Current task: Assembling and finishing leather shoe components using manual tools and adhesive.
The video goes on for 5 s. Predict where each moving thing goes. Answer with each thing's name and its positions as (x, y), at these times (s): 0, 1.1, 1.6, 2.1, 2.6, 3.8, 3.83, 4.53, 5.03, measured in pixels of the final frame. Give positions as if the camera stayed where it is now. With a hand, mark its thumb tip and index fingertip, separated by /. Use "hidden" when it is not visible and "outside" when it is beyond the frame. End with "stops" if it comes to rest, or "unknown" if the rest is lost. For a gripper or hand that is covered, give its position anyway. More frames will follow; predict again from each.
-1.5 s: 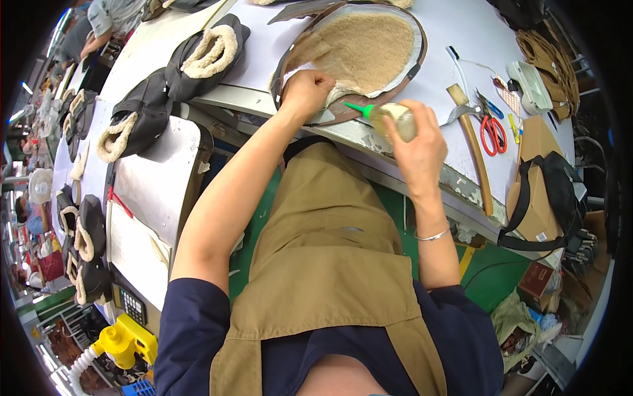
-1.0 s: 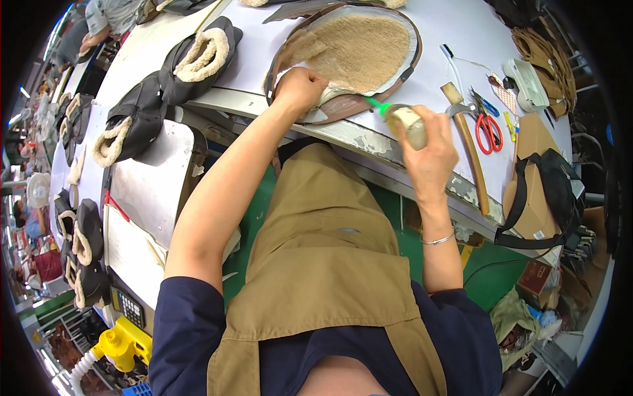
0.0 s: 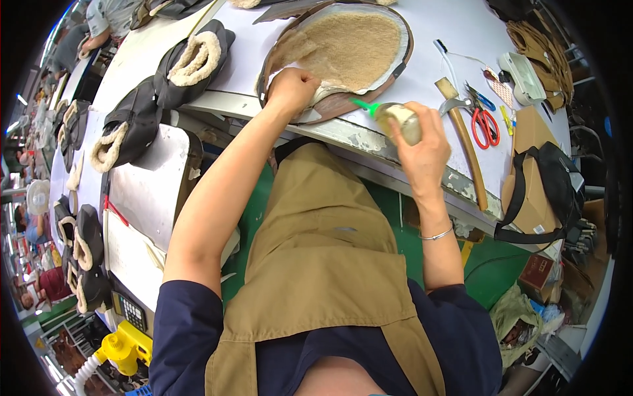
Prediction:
black fleece-lined leather shoe upper: (336, 57) (336, 64) (339, 58) (339, 72) stops
glue bottle with green nozzle: (397, 120) (467, 42) (462, 36) stops
left hand: (317, 85)/(311, 89) (314, 91)/(311, 95) (319, 92)/(315, 94) (322, 97)/(319, 99) (308, 105)/(320, 98) (292, 136)/(320, 113) (292, 136)/(320, 113) (300, 129)/(330, 113) (311, 129)/(339, 117)
right hand: (389, 121)/(406, 108) (462, 44)/(475, 49) (343, 97)/(332, 78) (342, 106)/(337, 91) (344, 112)/(339, 107) (349, 116)/(338, 108) (350, 116)/(338, 109) (359, 110)/(347, 109) (376, 110)/(357, 108)

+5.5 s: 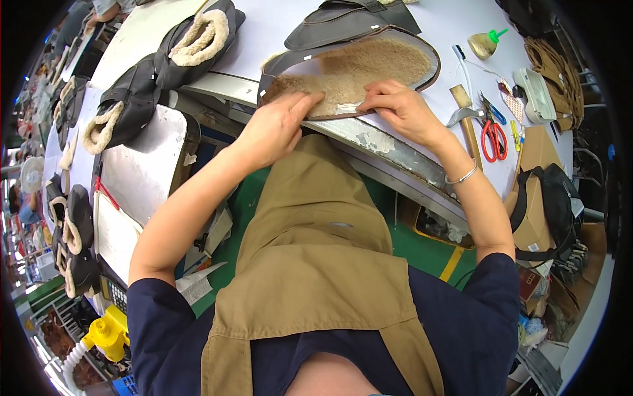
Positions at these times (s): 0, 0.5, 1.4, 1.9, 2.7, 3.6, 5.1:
black fleece-lined leather shoe upper: (350, 71) (348, 72) (354, 65) (356, 63) (355, 62) (345, 115) (350, 118)
left hand: (296, 127)/(324, 95) (279, 133)/(307, 108) (315, 118)/(348, 92) (338, 117)/(374, 101) (348, 113)/(382, 100) (328, 129)/(331, 111) (339, 147)/(330, 128)
right hand: (382, 112)/(362, 108) (355, 116)/(333, 108) (377, 124)/(378, 120) (409, 113)/(402, 109) (412, 119)/(408, 106) (375, 156)/(387, 160) (360, 129)/(359, 126)

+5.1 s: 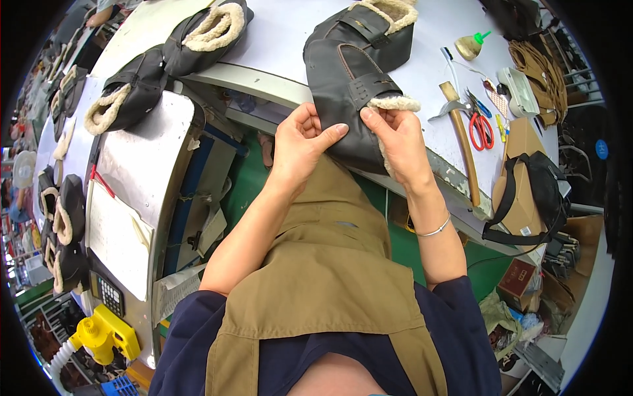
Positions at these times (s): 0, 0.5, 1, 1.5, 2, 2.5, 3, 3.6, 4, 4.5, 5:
black fleece-lined leather shoe upper: (354, 102) (356, 100) (398, 58) (360, 88) (360, 86) (360, 86) (360, 85) (360, 84) (358, 83) (358, 84) (354, 74)
left hand: (345, 127)/(335, 111) (324, 110)/(327, 108) (381, 96)/(398, 82) (346, 148)/(370, 112) (353, 139)/(364, 126) (354, 126)/(362, 116) (357, 135)/(364, 122) (353, 131)/(358, 126) (350, 119)/(360, 106) (358, 128)/(361, 115) (347, 109)/(352, 105)
right hand: (364, 111)/(362, 110) (367, 104)/(363, 106) (384, 105)/(370, 102) (369, 138)/(355, 148) (362, 140)/(352, 142) (361, 141)/(355, 146) (367, 133)/(360, 140) (364, 135)/(357, 141) (364, 136)/(361, 149) (365, 131)/(361, 134) (369, 135)/(369, 147)

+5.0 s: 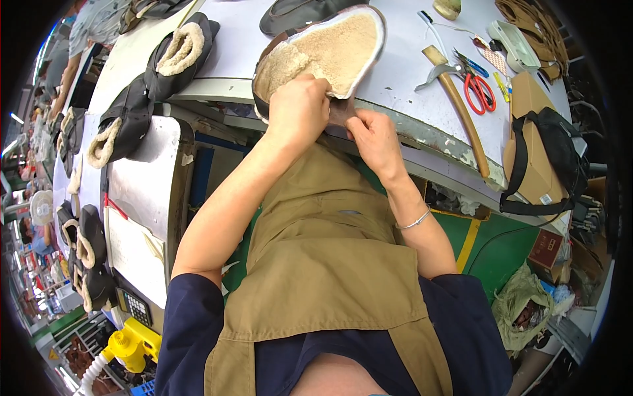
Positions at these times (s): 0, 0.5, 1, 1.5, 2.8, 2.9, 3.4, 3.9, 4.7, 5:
black fleece-lined leather shoe upper: (321, 59) (291, 78) (288, 103) (298, 101) (303, 102) (303, 103) (305, 103) stops
left hand: (321, 97)/(326, 91) (264, 92)/(273, 72) (250, 86)/(272, 85) (265, 78)/(281, 83) (291, 109)/(301, 107) (291, 105)/(303, 105) (298, 110)/(307, 109) (310, 123)/(305, 103) (287, 101)/(298, 104) (268, 88)/(290, 93)
right hand: (350, 119)/(355, 131) (355, 85)/(348, 85) (301, 126)/(327, 126) (313, 147)/(338, 147) (309, 150)/(316, 143) (306, 145)/(315, 139) (316, 114)/(317, 122) (329, 90)/(327, 111) (313, 128)/(323, 133) (310, 147)/(313, 132)

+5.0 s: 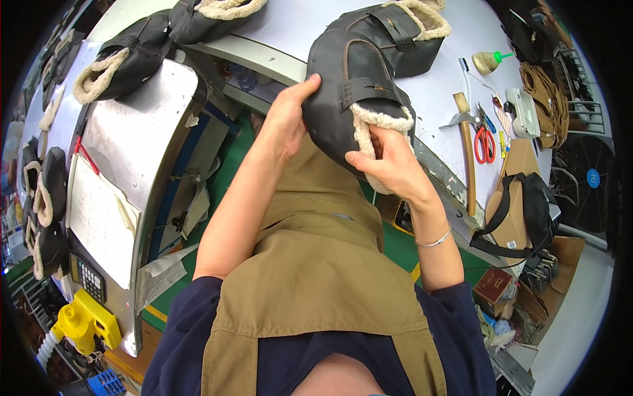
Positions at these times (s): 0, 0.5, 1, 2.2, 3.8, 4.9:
black fleece-lined leather shoe upper: (356, 102) (354, 103) (362, 98) (357, 98) (374, 110) (373, 113)
light blue and white toothbrush: (467, 80) (467, 80) (467, 80) (467, 80) (408, 141) (474, 93)
left hand: (320, 75)/(333, 88) (344, 83)/(343, 89) (351, 119)/(352, 112) (342, 104)/(347, 107) (390, 142)/(389, 125) (375, 133)/(374, 117)
right hand: (348, 150)/(349, 134) (373, 104)/(364, 131) (364, 101)/(366, 122) (351, 112)/(350, 128) (428, 182)/(418, 141) (479, 117)/(481, 97)

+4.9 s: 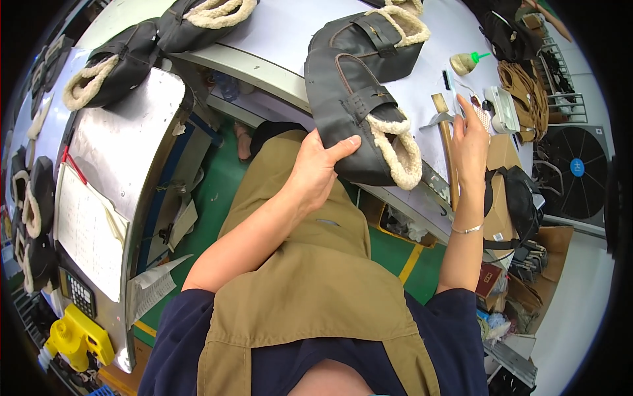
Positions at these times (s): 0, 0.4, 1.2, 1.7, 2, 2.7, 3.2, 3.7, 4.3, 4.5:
black fleece-lined leather shoe upper: (356, 117) (348, 115) (347, 110) (337, 89) (339, 93) (339, 95) (336, 92) (337, 83) (301, 86) (290, 90)
left hand: (359, 136)/(357, 122) (307, 91)/(335, 102) (314, 84)/(325, 92) (343, 113)/(340, 104) (294, 87)/(321, 93) (293, 83)/(311, 87) (248, 109)/(249, 98) (236, 154)/(242, 151) (242, 113)/(266, 103) (241, 115)/(263, 104)
right hand: (458, 117)/(459, 98) (451, 110)/(444, 107) (352, 163)/(375, 175) (357, 114)/(367, 133) (359, 117)/(368, 139) (371, 120)/(377, 143) (358, 113)/(370, 136) (366, 79)/(376, 109) (317, 126)/(305, 118) (305, 110)/(298, 92)

